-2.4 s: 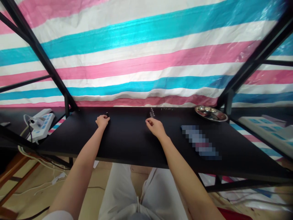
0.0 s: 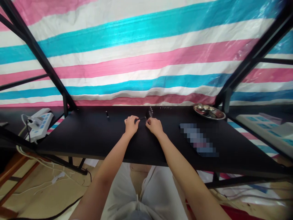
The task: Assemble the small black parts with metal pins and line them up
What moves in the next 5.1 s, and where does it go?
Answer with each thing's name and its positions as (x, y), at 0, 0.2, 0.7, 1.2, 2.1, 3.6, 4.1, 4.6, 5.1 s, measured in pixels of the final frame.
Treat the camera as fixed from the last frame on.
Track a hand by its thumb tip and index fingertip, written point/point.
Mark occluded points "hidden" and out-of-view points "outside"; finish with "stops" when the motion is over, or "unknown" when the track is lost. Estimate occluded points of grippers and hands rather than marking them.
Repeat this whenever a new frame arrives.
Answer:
small black part: (138, 119) (137, 119) (139, 118) (138, 119) (139, 117) (110, 112) stops
small metal pin piece: (145, 118) (146, 119) (145, 122) (144, 121) (142, 120) hidden hidden (111, 116) (111, 116)
left hand: (138, 120)/(139, 119) (138, 119)/(139, 118) (141, 120)/(143, 116) (141, 119)/(141, 118) (142, 120)/(141, 120) (112, 116)/(111, 116) (112, 118)/(111, 119) (143, 125)/(146, 117) (145, 120)/(145, 119)
right hand: (147, 122)/(147, 123) (147, 123)/(147, 124) (146, 123)/(147, 124) (145, 122)/(145, 123) (143, 122)/(145, 124) (142, 125)/(140, 123) (146, 121)/(145, 123) (152, 119)/(153, 118) (151, 119)/(152, 119)

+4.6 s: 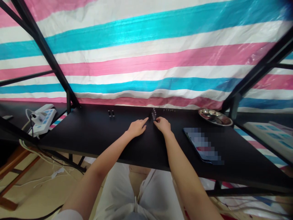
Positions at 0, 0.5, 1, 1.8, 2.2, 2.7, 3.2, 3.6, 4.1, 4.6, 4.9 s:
small black part: hidden (148, 119) (140, 122) (140, 119) (141, 120) (140, 121) (126, 114) (118, 113) stops
small metal pin piece: (155, 120) (155, 119) (154, 118) (145, 120) (145, 121) (142, 122) hidden hidden hidden hidden hidden
left hand: (146, 126)/(148, 118) (147, 121)/(147, 120) (141, 123)/(140, 121) (140, 121)/(139, 119) (141, 122)/(142, 120) (142, 123)/(141, 122) (129, 115)/(128, 118) (119, 116)/(119, 116) stops
right hand: (155, 121)/(156, 120) (154, 120)/(155, 120) (154, 120)/(154, 120) (147, 122)/(147, 124) (146, 123)/(146, 124) (142, 124)/(143, 124) (141, 123)/(140, 122) (141, 123)/(140, 122) (142, 123)/(141, 123) (147, 120)/(147, 123) (152, 119)/(151, 122)

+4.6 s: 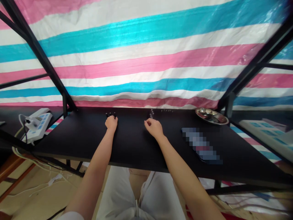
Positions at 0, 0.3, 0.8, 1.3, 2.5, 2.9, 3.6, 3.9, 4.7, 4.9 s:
small metal pin piece: hidden hidden hidden (153, 119) (145, 120) (145, 121) (142, 121) (142, 121) (138, 122) (138, 122)
left hand: (117, 117)/(115, 118) (117, 118)/(116, 118) (123, 118)/(121, 120) (147, 121)/(150, 114) (138, 120)/(138, 119) (139, 120)/(139, 118) (139, 121)/(139, 119) (140, 122)/(139, 120) (140, 122)/(138, 124) (140, 123)/(138, 124)
right hand: (145, 122)/(146, 125) (150, 121)/(150, 124) (152, 123)/(152, 123) (152, 121)/(153, 120) (146, 122)/(146, 123) (145, 123)/(146, 124) (143, 123)/(143, 125) (143, 123)/(144, 125) (139, 124)/(140, 125) (139, 124)/(139, 125)

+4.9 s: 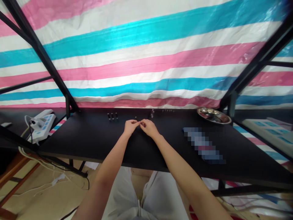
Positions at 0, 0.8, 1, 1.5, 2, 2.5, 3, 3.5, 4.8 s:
small black part: (136, 119) (121, 115) stops
small black part: hidden hidden hidden hidden hidden (144, 118) (134, 120) (133, 118) (138, 118)
small metal pin piece: (139, 122) hidden hidden hidden (121, 118) stops
small metal pin piece: hidden hidden hidden hidden hidden (153, 115) (151, 114) (145, 114) (142, 117)
left hand: (141, 122)/(139, 124) (122, 117)/(121, 117) (122, 117)/(121, 117) (126, 119)/(124, 120) (146, 120)/(150, 112) (144, 118)/(145, 117) (136, 120)/(135, 120) (135, 119)/(133, 119) (138, 119)/(136, 119)
right hand: (140, 124)/(141, 125) (140, 125)/(138, 124) (140, 125)/(138, 124) (148, 120)/(147, 122) (149, 121)/(151, 117) (148, 121)/(150, 116) (148, 122)/(149, 117) (149, 117)/(145, 116) (144, 118)/(143, 117)

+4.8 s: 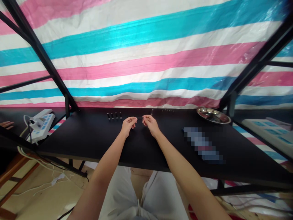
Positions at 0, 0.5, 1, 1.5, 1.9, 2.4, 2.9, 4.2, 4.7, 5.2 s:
small black part: (138, 118) (139, 118) (137, 119) (127, 116) stops
small metal pin piece: (142, 117) (142, 119) (140, 120) hidden hidden hidden hidden (125, 118) stops
small metal pin piece: (152, 112) (152, 112) (152, 112) (152, 112) (152, 112) (152, 112) (152, 112) (147, 116) (141, 123) (140, 123)
left hand: (138, 119)/(136, 119) (138, 119)/(136, 118) (141, 121)/(140, 121) (129, 118)/(128, 118) (126, 118)/(125, 119) (126, 118)/(125, 119) (126, 118)/(126, 120) (141, 124)/(142, 122) (139, 122)/(141, 122) (138, 124)/(139, 124)
right hand: (143, 117)/(143, 117) (142, 119)/(142, 118) (141, 120)/(141, 121) (138, 123)/(138, 122) (137, 124)/(137, 125) (137, 124)/(137, 125) (142, 124)/(142, 125) (146, 117)/(147, 118) (139, 127)/(140, 127) (139, 126)/(140, 127)

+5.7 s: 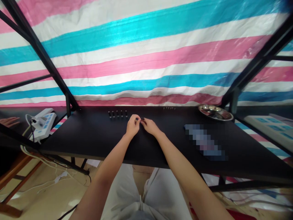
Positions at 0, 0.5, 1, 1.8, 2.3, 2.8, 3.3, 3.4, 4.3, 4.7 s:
small black part: (138, 119) (135, 117) (135, 117) (137, 117) (136, 119) (138, 120) (139, 119) (139, 119) (137, 119) (132, 113)
left hand: (139, 119)/(140, 119) (135, 117)/(136, 117) (137, 117)/(136, 118) (138, 119)/(138, 115) (138, 119)/(137, 119) (141, 120)/(140, 119) (140, 121)/(140, 119) (140, 121)/(140, 120) (139, 121)/(139, 120) (134, 116)/(132, 117)
right hand: (141, 122)/(140, 122) (142, 121)/(140, 121) (142, 121)/(140, 121) (142, 122)/(140, 122) (142, 122)/(140, 123) (142, 122)/(141, 120) (142, 122)/(141, 120) (142, 122)/(141, 120) (141, 125)/(139, 116) (141, 125)/(139, 117)

